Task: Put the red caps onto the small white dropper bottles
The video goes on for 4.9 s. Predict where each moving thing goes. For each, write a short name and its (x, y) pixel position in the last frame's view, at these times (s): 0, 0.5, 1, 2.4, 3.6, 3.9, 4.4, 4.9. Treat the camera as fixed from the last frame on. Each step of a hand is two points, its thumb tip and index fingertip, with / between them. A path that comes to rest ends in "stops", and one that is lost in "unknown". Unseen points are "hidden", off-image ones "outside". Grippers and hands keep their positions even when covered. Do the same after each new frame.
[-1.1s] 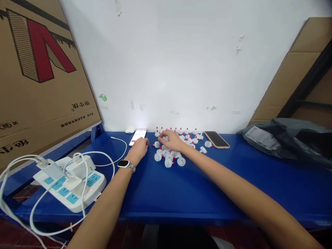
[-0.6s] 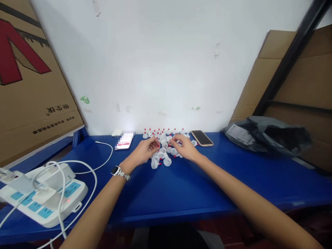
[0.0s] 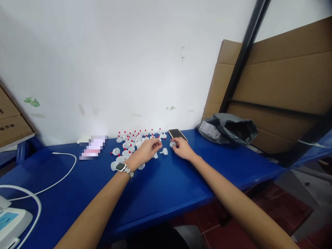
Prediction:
small red cap: (160, 142) (157, 148) (152, 144) (153, 150) (144, 131) (147, 131) hidden hidden
white dropper nozzle: (164, 151) (165, 151) (160, 144) (156, 151) (146, 137) (149, 136) hidden hidden
left hand: (163, 146)/(162, 148) (157, 149)/(158, 150) (152, 146)/(153, 145) (154, 152)/(153, 151) (118, 144)/(124, 142) (123, 147)/(129, 145) (122, 146)/(129, 144) (128, 145)/(130, 145)
right hand: (174, 146)/(170, 141) (164, 154)/(160, 148) (158, 136)/(157, 142) (160, 138)/(156, 148) (146, 133)/(145, 133) (148, 131)/(148, 132) (149, 136)/(149, 136) (140, 142)/(139, 141)

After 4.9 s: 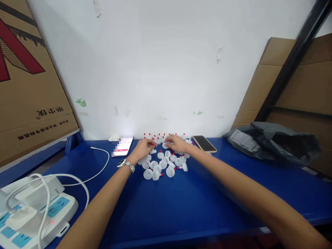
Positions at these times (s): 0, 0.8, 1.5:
white dropper nozzle with red cap: (165, 145) (162, 140) (159, 142)
left hand: (155, 147)/(157, 147) (153, 143)/(154, 139) (156, 139)/(153, 136)
right hand: (166, 145)/(165, 144) (163, 141)/(162, 138) (159, 143)/(158, 142)

